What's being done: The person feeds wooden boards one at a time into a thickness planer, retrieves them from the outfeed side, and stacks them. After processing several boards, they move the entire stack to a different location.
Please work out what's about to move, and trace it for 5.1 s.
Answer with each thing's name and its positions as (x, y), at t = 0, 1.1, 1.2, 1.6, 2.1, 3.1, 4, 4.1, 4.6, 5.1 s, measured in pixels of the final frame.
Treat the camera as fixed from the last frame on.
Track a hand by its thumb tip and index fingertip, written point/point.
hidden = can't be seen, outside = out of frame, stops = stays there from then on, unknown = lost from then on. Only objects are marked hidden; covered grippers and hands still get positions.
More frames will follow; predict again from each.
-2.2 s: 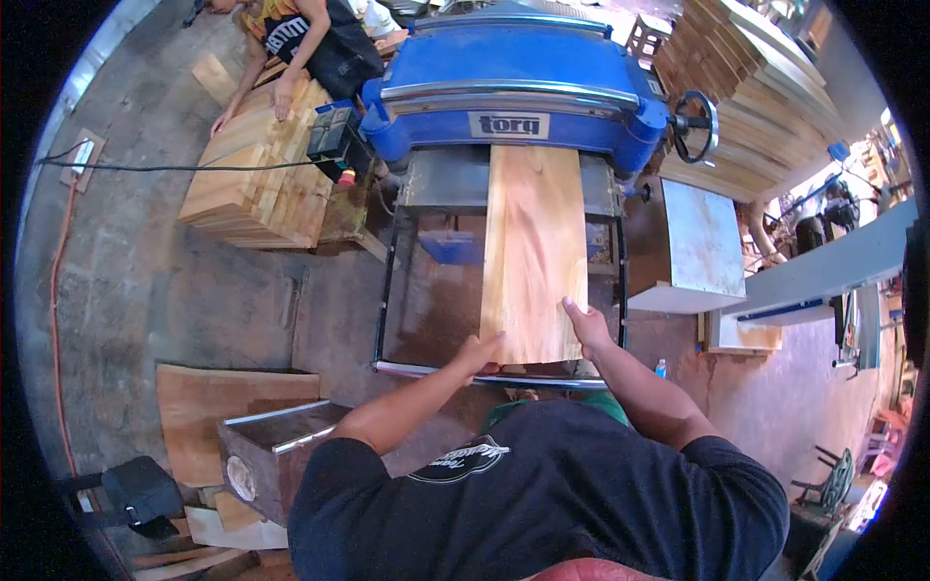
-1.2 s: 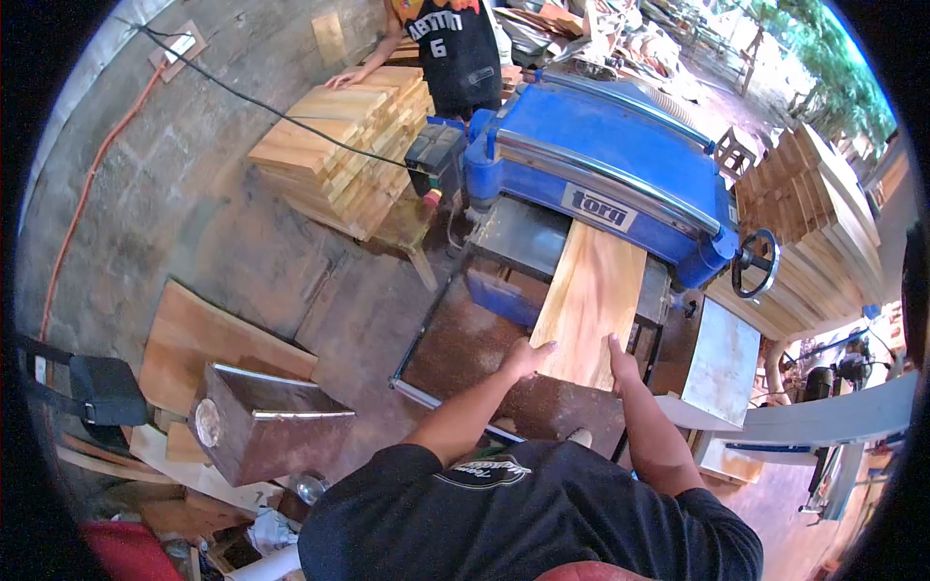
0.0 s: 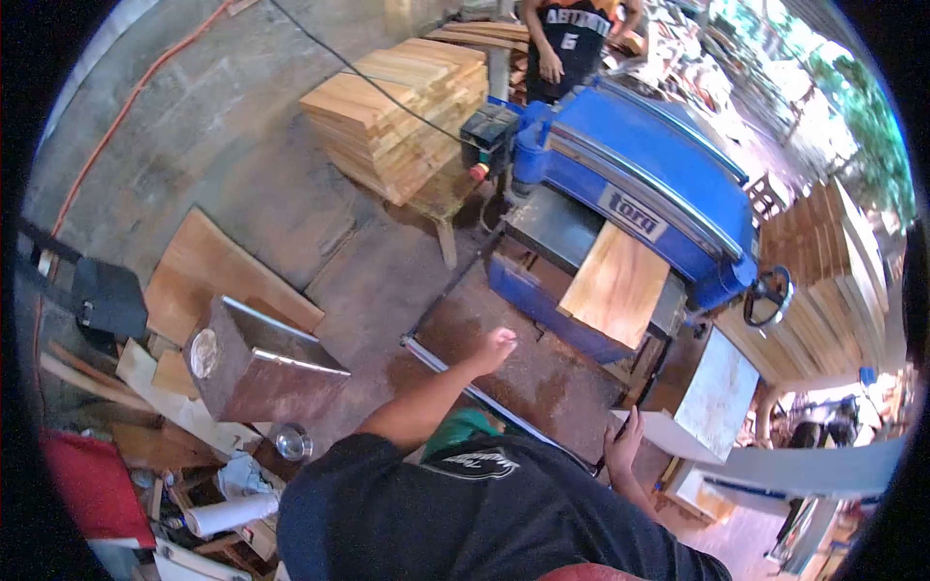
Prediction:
light tan wooden board: (353, 96) (337, 90) (335, 88) (341, 89) (318, 92) (417, 152) (402, 58) stops
pale gray-streaked wooden board: (395, 73) (395, 73) (395, 73) (395, 73) (395, 73) (395, 73) (395, 73) (395, 73) (402, 74) (405, 104)
left hand: (516, 341)/(515, 334) (291, 219)/(294, 218) (292, 188)/(297, 189) (311, 101)/(305, 96) (319, 104)/(319, 106) (376, 115)/(379, 103) (376, 113)/(379, 101) (375, 110)/(378, 99) (354, 70)/(346, 73) (373, 80)/(369, 73)
right hand: (612, 426)/(638, 404) (366, 108)/(382, 121) (367, 106)/(388, 117) (379, 114)/(397, 122) (369, 136)/(382, 142) (410, 208)/(424, 216) (419, 101)/(434, 101) (403, 80)/(430, 77) (412, 88)/(434, 87) (416, 126)/(420, 130)

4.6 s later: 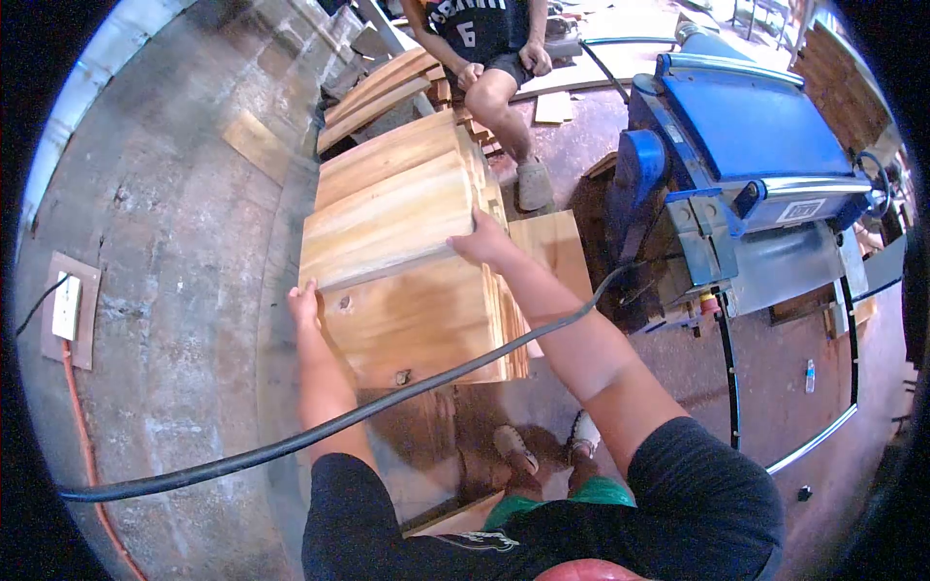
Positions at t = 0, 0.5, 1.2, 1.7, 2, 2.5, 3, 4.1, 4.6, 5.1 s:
pale gray-streaked wooden board: (385, 225) (477, 277) (527, 275) (516, 213) (536, 223) (567, 268) (567, 289) (579, 311) stops
golden wooden board with a knot: (407, 320) (407, 320) (428, 397) (418, 366) (414, 340) (415, 301) (407, 329) stops
left hand: (309, 274)/(298, 283) (373, 277)/(349, 269) (434, 388)/(407, 356) (427, 337)/(393, 318) (420, 315)/(384, 302) (413, 288)/(378, 281) (410, 290)/(375, 284) (443, 330)/(414, 312) (676, 463)/(659, 442) (838, 437)/(838, 418)
right hand: (451, 242)/(470, 212) (562, 309)/(551, 301) (584, 352)/(575, 334) (556, 280)/(547, 266) (565, 306)/(560, 289) (575, 340)/(572, 327) (559, 348)/(558, 343) (899, 312)/(902, 301) (881, 395)/(883, 391) unknown

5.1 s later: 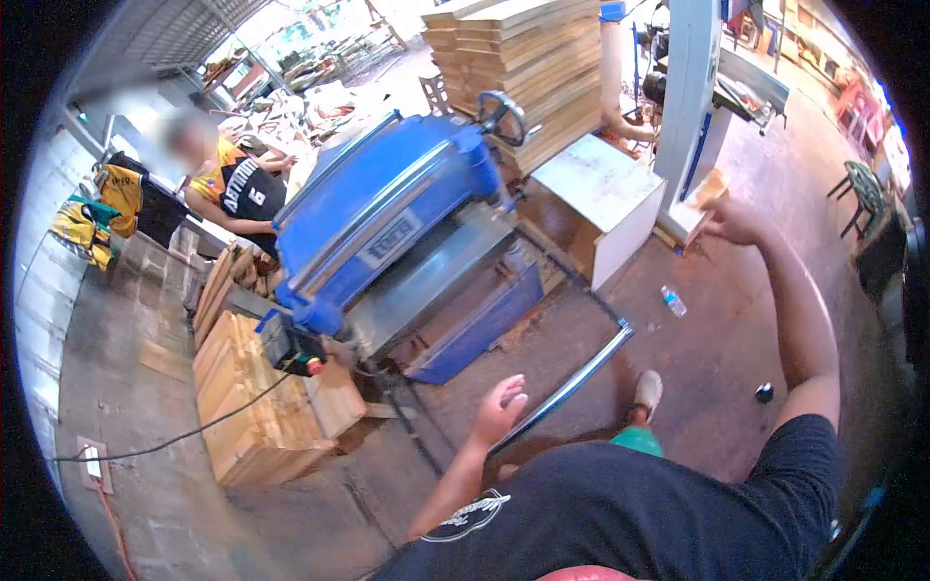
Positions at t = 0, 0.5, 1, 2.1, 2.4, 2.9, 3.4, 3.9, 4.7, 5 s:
tall stack of wooden boards: (541, 80) (541, 80) (541, 80) (535, 94) (529, 98) (518, 111) (524, 110) (530, 111) (557, 93) (559, 94)
left hand: (524, 398)/(520, 377) (637, 282)/(630, 274) (597, 197)/(597, 205) (501, 167)/(504, 171) (503, 166)/(507, 168) (496, 178)/(499, 179) (495, 176)/(499, 177) (504, 180)/(507, 181) (538, 185)/(541, 186) (534, 186)/(537, 187)
right hand: (705, 229)/(704, 211) (693, 238)/(687, 236) (703, 201)/(709, 213) (599, 107)/(596, 114) (602, 109)/(596, 113) (594, 110)/(585, 117) (593, 107)/(585, 114) (612, 117)/(603, 124) (631, 125)/(623, 132) (635, 131)/(627, 138)

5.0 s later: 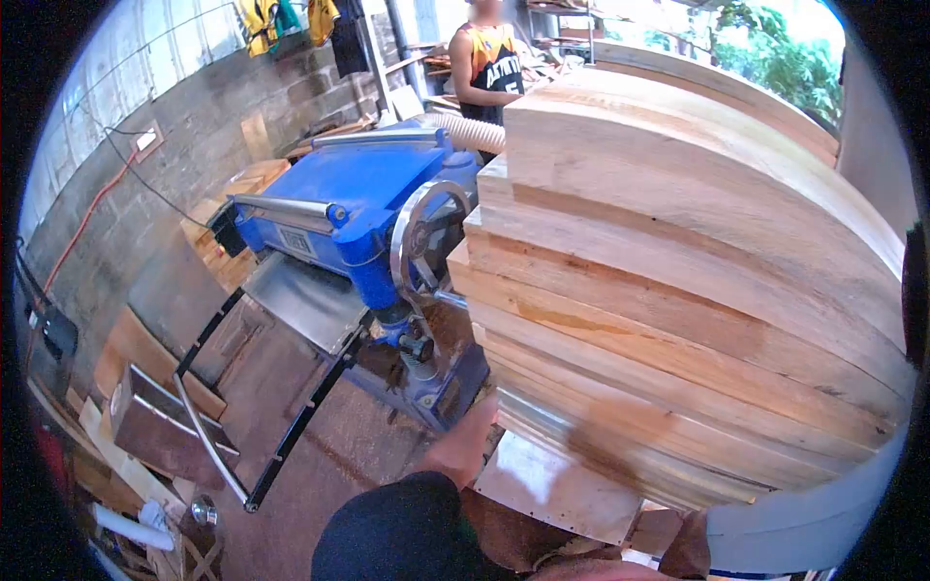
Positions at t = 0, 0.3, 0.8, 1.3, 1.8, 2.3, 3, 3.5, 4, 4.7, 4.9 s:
tall stack of wooden boards: (661, 312) (659, 329) (640, 360) (680, 403) stops
thick pale board with dark knots: hidden hidden (714, 76) (714, 76) (714, 76) (714, 76) (713, 105) (708, 129) (708, 152) (725, 133) (703, 121)
left hand: (504, 363)/(516, 369) (493, 375)/(505, 381) (477, 415)/(489, 421) (388, 406)/(410, 401) (377, 462)/(400, 230) (337, 378)/(371, 231) (599, 31)/(576, 58) (579, 38)/(578, 73) (566, 26)/(580, 70) (547, 31)/(561, 71) (493, 39)/(528, 87)
right hand: (707, 463)/(693, 456) (703, 475)/(689, 467) (697, 488)/(683, 480) (658, 564)/(656, 568) unknown

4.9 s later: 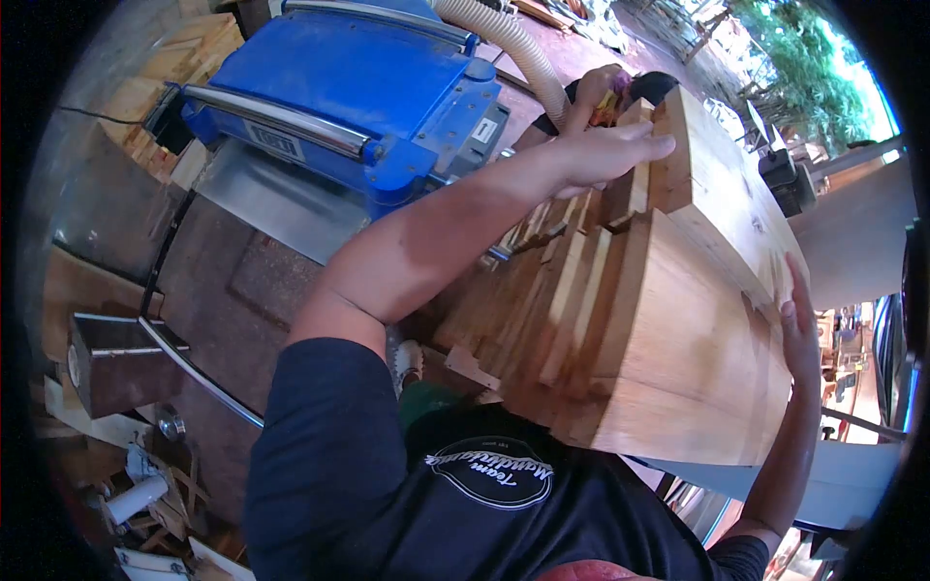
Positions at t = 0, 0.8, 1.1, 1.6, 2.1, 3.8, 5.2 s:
thick pale board with dark knots: (727, 196) (752, 222) stops
left hand: (671, 145)/(640, 135) (495, 117)/(527, 126) (464, 107)/(497, 104) (348, 349)/(352, 326) (291, 405)/(288, 383) (426, 409)/(422, 403) (363, 385)/(353, 357)
right hand: (782, 300)/(791, 257) (749, 288)/(770, 249) (749, 291)/(772, 249) (745, 282)/(767, 254) (687, 372)/(715, 330) (576, 435)/(573, 433) (490, 417)/(489, 411)

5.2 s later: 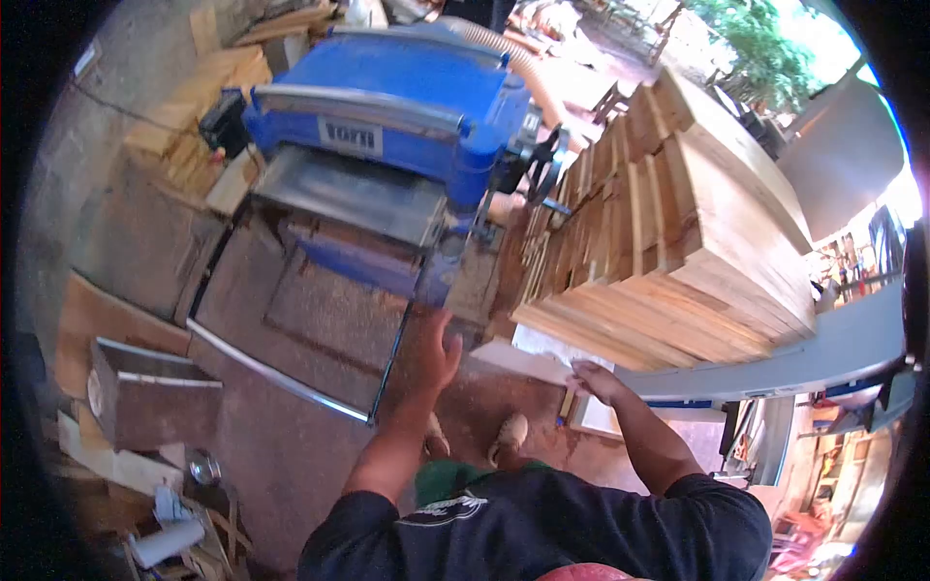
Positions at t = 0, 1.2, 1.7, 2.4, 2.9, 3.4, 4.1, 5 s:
left hand: (460, 342)/(449, 314) (419, 302)/(414, 281) (421, 303)/(409, 289) (415, 320)/(404, 301) (290, 323)/(282, 296) (205, 174)/(188, 164) (316, 246)/(332, 228) (412, 353)/(417, 339)
right hand: (576, 365)/(570, 365) (566, 214)/(574, 209) (578, 248)/(578, 240) (538, 398)/(536, 395) (449, 334)/(453, 322) (452, 357)/(479, 334) (473, 335)/(498, 311) (573, 403)/(560, 412)

